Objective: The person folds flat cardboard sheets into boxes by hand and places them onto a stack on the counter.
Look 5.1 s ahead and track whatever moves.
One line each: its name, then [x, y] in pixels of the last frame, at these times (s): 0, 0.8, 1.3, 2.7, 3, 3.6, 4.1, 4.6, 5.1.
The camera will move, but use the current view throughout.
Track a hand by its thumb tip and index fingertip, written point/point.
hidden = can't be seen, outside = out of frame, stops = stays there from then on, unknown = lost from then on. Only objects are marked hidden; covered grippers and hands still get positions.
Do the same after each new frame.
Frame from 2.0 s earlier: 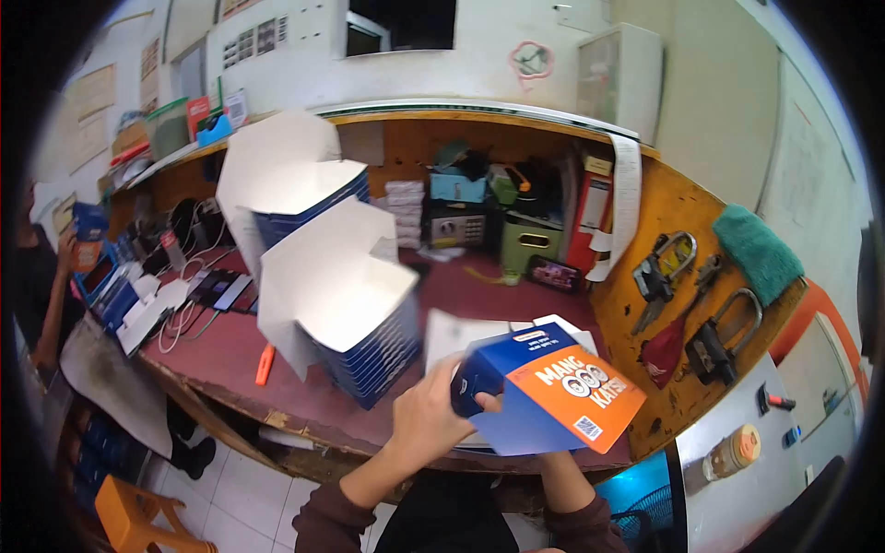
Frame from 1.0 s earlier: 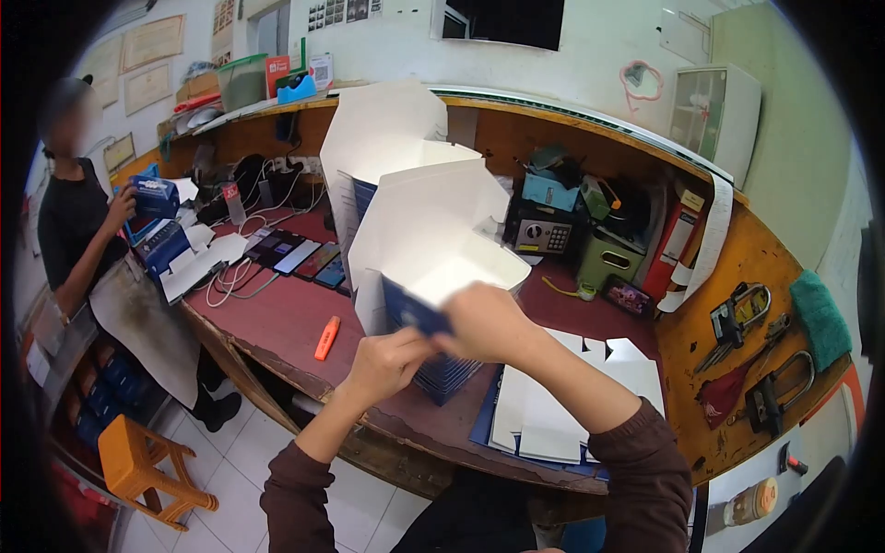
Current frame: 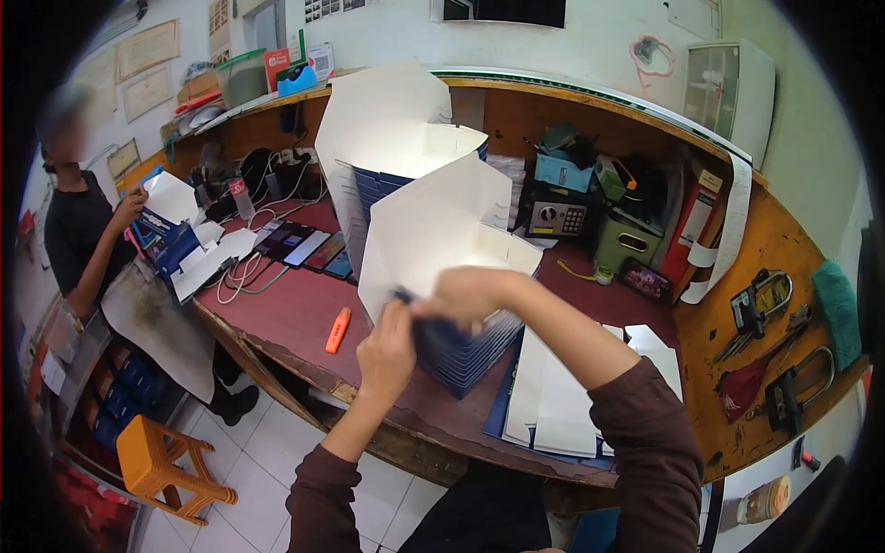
blue and orange cardboard box: [574, 391] [574, 391] [603, 383] [653, 332] [647, 403] [633, 396] [684, 427] [661, 430] [615, 410]
left hand: [404, 321]/[408, 308] [467, 338]/[449, 317] [581, 435]/[583, 425] [644, 394]/[643, 363] [633, 445]/[639, 410] [642, 435]/[640, 388] [617, 430]/[627, 416] [581, 401]/[601, 407] [518, 397]/[581, 408]
right hand: [423, 311]/[456, 325] [567, 230]/[551, 237] [598, 447]/[587, 443] [703, 442]/[701, 433] [681, 461]/[689, 450] [681, 451]/[685, 438] [601, 474]/[653, 451] [571, 468]/[586, 451] [692, 451]/[677, 431]

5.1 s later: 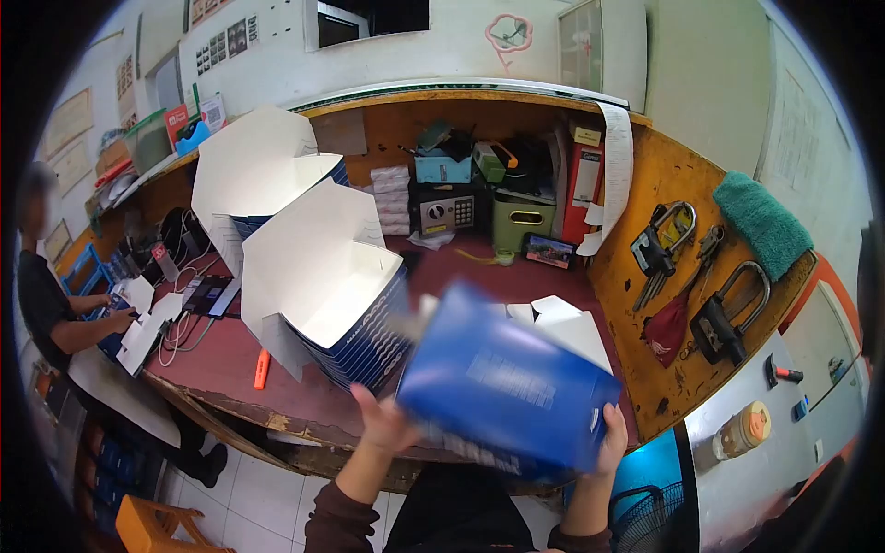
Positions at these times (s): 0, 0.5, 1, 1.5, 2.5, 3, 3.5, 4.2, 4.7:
blue and orange cardboard box: [509, 384] [574, 374] [544, 322] [514, 343] [513, 344] [493, 375] [377, 280] [320, 267] [334, 254]
left hand: [378, 388]/[451, 389] [524, 439]/[517, 403] [491, 388]/[490, 377] [497, 397]/[493, 382] [422, 360]/[446, 353] [461, 403]/[448, 433] [352, 369]/[354, 344] [307, 351]/[313, 345] [295, 340]/[299, 320]
right hand: [604, 409]/[583, 391] [562, 416]/[577, 390] [616, 403]/[616, 375] [532, 401]/[548, 406] [514, 376]/[534, 358] [497, 380]/[509, 358] [398, 393]/[408, 376] [328, 338]/[334, 328] [307, 310]/[309, 303]

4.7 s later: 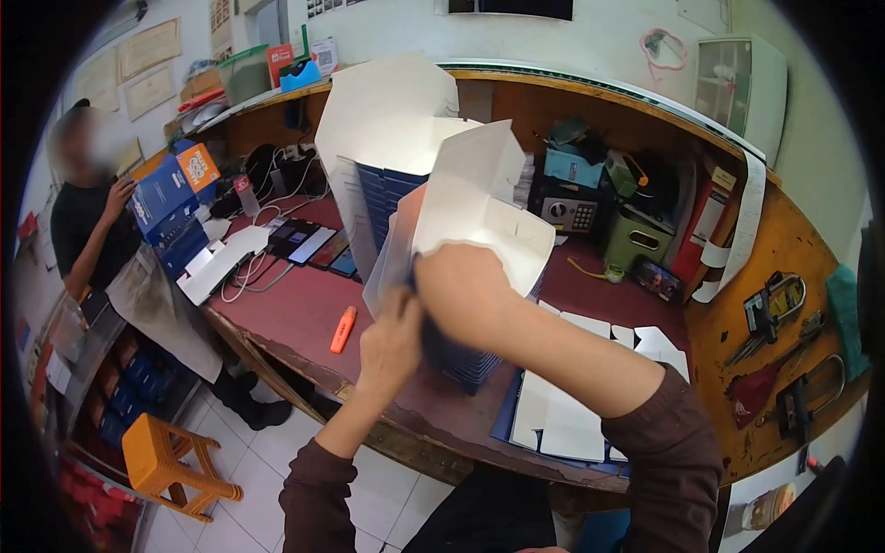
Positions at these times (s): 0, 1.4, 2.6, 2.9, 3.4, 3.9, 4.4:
blue and orange cardboard box: [477, 235] [443, 248] stops
blue and orange cardboard box: [581, 404] [581, 404] [581, 404] [628, 392] [673, 369] [679, 381] [680, 454]
left hand: [414, 321]/[425, 300] [542, 301]/[522, 242] [640, 351]/[639, 320] [613, 432]/[631, 400] [615, 399]/[604, 401] [666, 431]/[669, 399] [621, 376]/[660, 379]
right hand: [448, 295]/[451, 288] [567, 241]/[598, 193] [626, 353]/[640, 322] [546, 486]/[548, 455] [585, 466]/[583, 460] [707, 461]/[709, 457] [685, 460]/[697, 442]

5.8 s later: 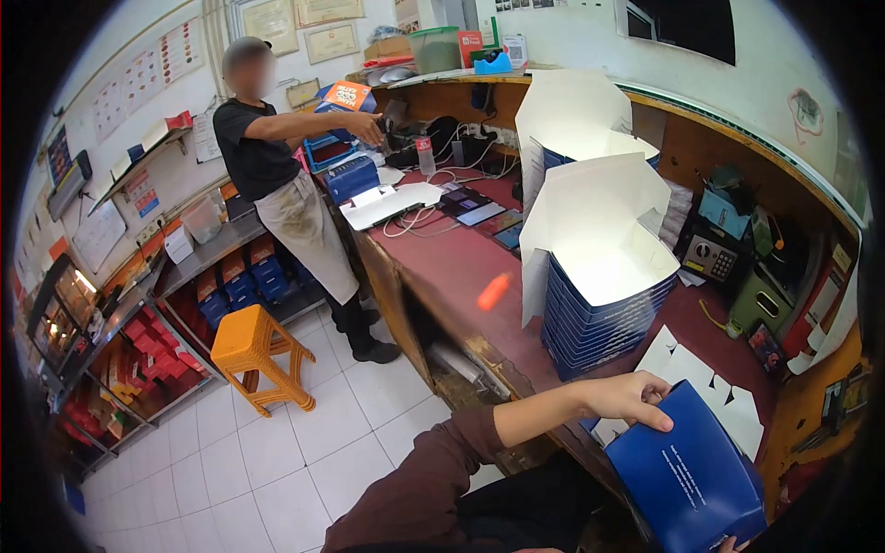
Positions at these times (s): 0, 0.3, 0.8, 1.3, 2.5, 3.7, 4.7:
blue and orange cardboard box: [684, 470] [740, 420] [727, 463] [781, 487] [760, 388] [715, 395] [742, 425]
left hand: [666, 429]/[675, 409] [670, 414]/[709, 430] [698, 418]/[715, 438] [645, 514]/[721, 448] [703, 408]/[711, 375] [696, 435]/[702, 393] [675, 407]/[691, 406]
right hand: [732, 491]/[740, 481] [740, 496]/[747, 486] [745, 488]/[750, 480] [772, 500]/[774, 498] [749, 461]/[757, 457] [730, 447]/[726, 450] [741, 459]/[747, 455]

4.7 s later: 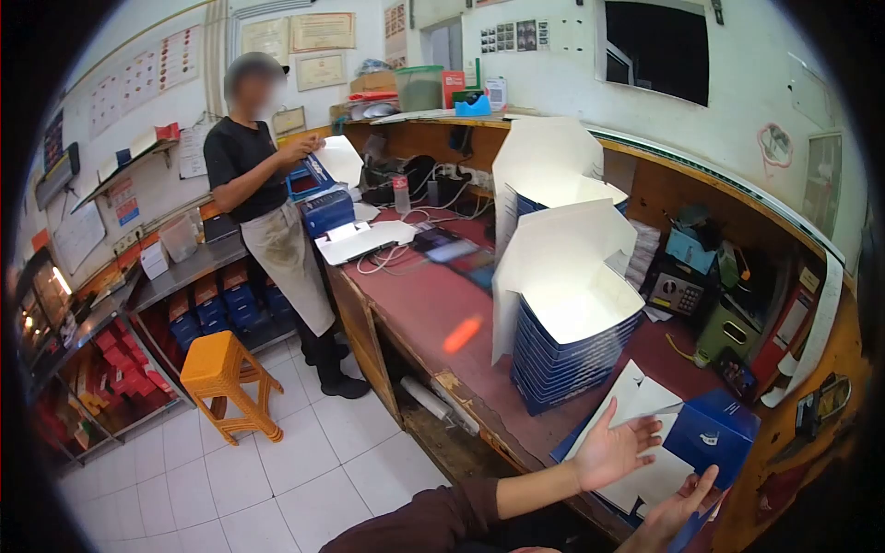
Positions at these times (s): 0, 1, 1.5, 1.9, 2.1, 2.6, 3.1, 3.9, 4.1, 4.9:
blue and orange cardboard box: [708, 442] [654, 321] [578, 264] [571, 264] [571, 267] [573, 277] [571, 272] [588, 275] stops
blue and orange cardboard box: [643, 429] [643, 429] [643, 429] [643, 429] [643, 429] [643, 429] [643, 429] [670, 448] [673, 448] [715, 405]
left hand: [641, 432]/[657, 430] [621, 395]/[617, 363] [541, 338]/[547, 335] [544, 337]/[548, 334] [553, 341]/[556, 336] [524, 319]/[534, 306] [573, 350]/[565, 318] [620, 500]/[638, 475] [635, 477]/[634, 471] [710, 476]/[720, 458]
right hand: [712, 475]/[718, 470] [621, 419]/[633, 417] [567, 325]/[585, 321] [561, 327]/[577, 327] [550, 304]/[570, 315] [544, 312]/[556, 315] [604, 260]/[619, 281] outside [703, 542]/[693, 537] [723, 504]/[722, 512]

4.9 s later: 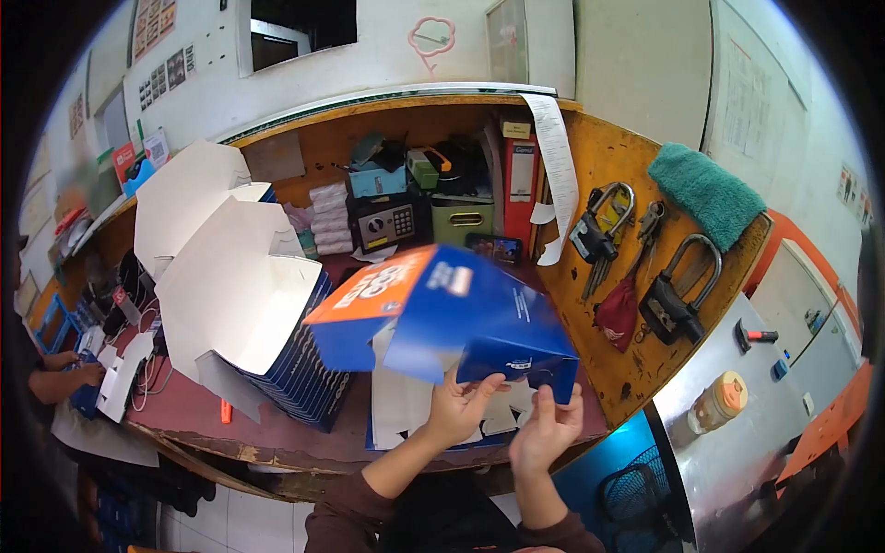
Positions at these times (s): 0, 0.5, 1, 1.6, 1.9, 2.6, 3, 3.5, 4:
blue and orange cardboard box: [449, 318] [436, 347] [480, 380] [491, 364] [544, 364] [465, 386] [490, 366] [456, 322] [442, 349]
left hand: [502, 381]/[499, 358] [494, 387]/[490, 374] [501, 396]/[498, 381] [444, 367]/[475, 358] [467, 400]/[474, 383] [343, 363]/[405, 352] [405, 398]/[465, 387] [426, 385]/[419, 368] [450, 394]/[438, 371]
right hand: [547, 387]/[553, 394] [537, 400]/[554, 381] [552, 405]/[562, 409] [543, 401]/[552, 388] [486, 430]/[534, 395] [557, 400]/[544, 382] [524, 404]/[538, 379] [559, 372]/[548, 352] [491, 378]/[495, 368]

